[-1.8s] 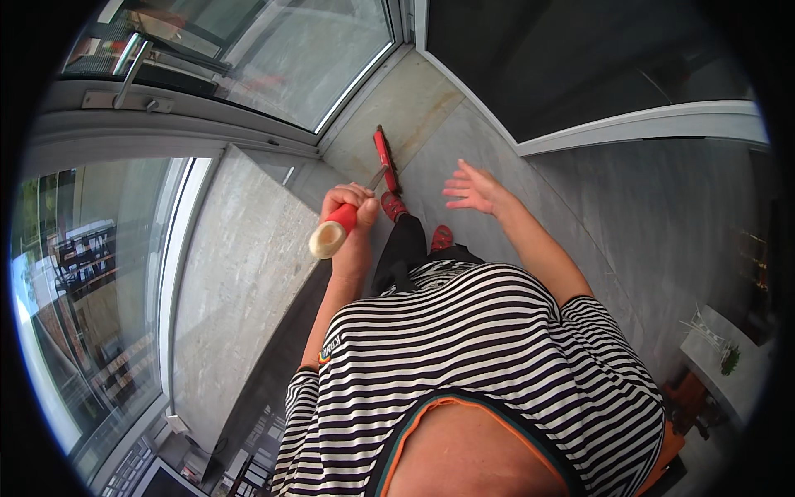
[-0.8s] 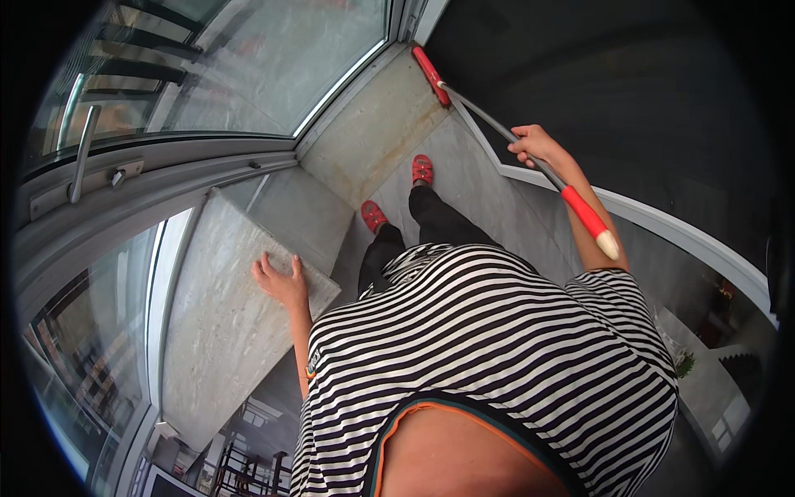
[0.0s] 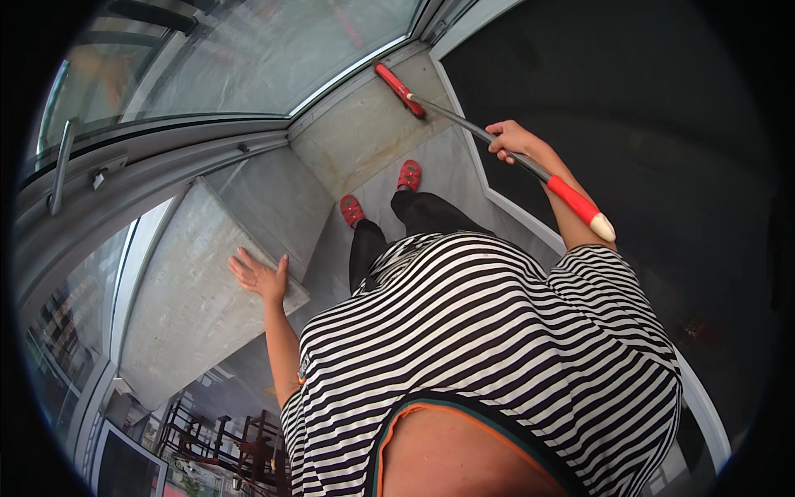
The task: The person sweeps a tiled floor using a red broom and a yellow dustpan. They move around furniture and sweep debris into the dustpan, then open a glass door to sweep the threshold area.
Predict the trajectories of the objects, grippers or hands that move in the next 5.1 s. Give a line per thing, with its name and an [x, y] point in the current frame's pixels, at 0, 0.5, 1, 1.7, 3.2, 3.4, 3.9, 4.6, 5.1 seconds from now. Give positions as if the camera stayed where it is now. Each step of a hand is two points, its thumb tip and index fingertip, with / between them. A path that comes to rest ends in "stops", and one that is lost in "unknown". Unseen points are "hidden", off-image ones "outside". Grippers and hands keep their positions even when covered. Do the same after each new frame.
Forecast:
red broom with metal handle: [462, 122] [438, 96] [437, 104] [431, 106] [463, 161] [439, 161] [413, 144] [375, 145] [355, 149]
right hand: [490, 149]/[482, 136] [452, 125]/[454, 125] [445, 127]/[446, 126] [441, 140]/[444, 144] [473, 197]/[476, 194] [460, 205]/[464, 185] [436, 179]/[438, 167] [416, 173]/[412, 160] [399, 170]/[393, 158]

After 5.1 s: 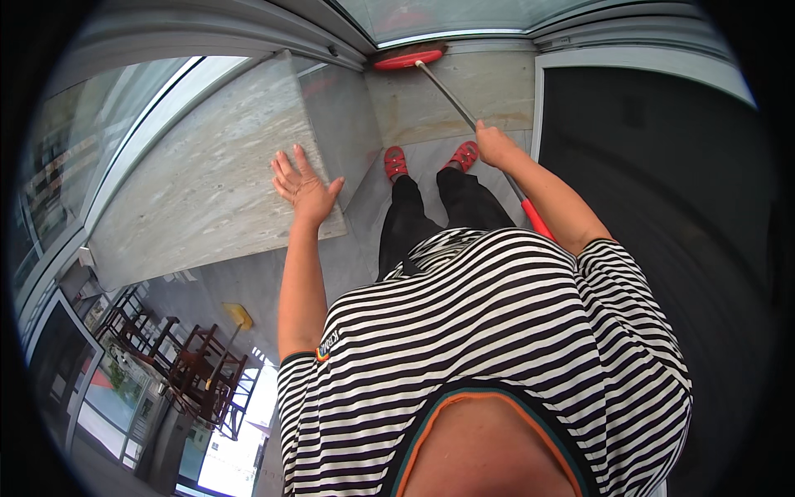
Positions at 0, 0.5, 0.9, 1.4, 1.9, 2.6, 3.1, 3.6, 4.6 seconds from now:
red broom with metal handle: [456, 103] [460, 106] [462, 116] [455, 112] [444, 119] [491, 180] [499, 166] [463, 191] [561, 125]
right hand: [490, 144]/[488, 130] [501, 154]/[500, 139] [509, 157]/[505, 142] [501, 160]/[497, 139] [477, 170]/[477, 152] [514, 287]/[519, 276] [510, 315]/[514, 316] [493, 280]/[500, 284] [574, 137]/[571, 147]

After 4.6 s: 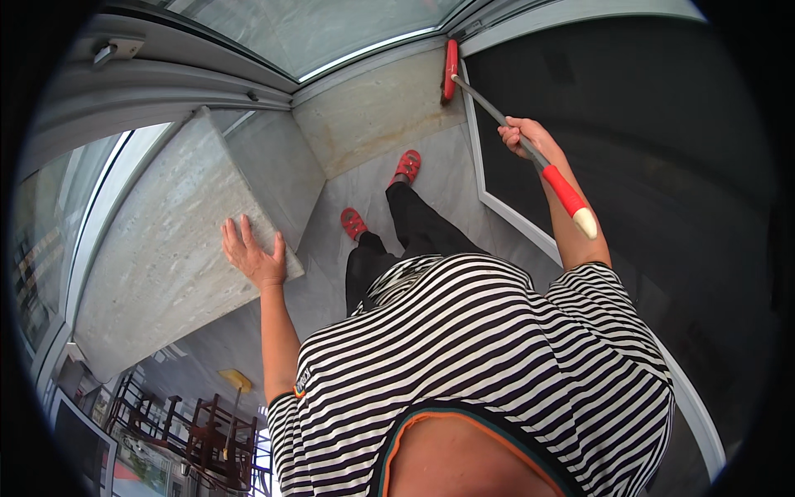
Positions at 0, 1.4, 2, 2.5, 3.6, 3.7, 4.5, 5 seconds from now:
red broom with metal handle: [488, 108] [405, 162] [399, 179] [381, 194] [494, 174] [496, 166] [451, 164] [400, 184]
left hand: [279, 232]/[245, 216] [280, 230]/[245, 215] [277, 228]/[244, 214] [278, 226]/[246, 214] [290, 233]/[253, 225] stops
right hand: [504, 117]/[504, 127] [451, 200]/[442, 177] [444, 211]/[437, 193] [400, 238]/[399, 214] [502, 204]/[506, 212] [505, 198]/[510, 205] [494, 219]/[492, 196] [443, 219]/[437, 203]

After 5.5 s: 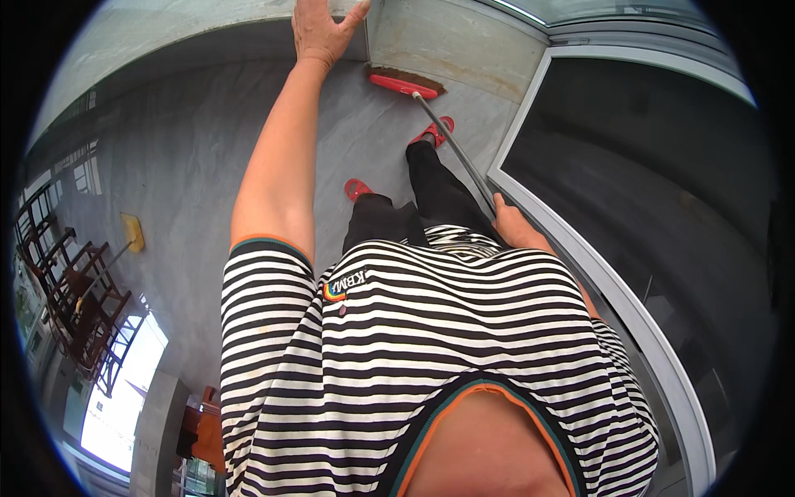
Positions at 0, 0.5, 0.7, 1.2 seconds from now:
red broom with metal handle: [461, 153] [497, 186] [487, 181] [440, 205]
left hand: [363, 4]/outside [285, 312]/[285, 314] [320, 328]/[321, 327] [324, 288]/[323, 282]
right hand: [501, 221]/[500, 203] [506, 235]/[512, 238] [488, 209]/[494, 213] [474, 248]/[476, 243]

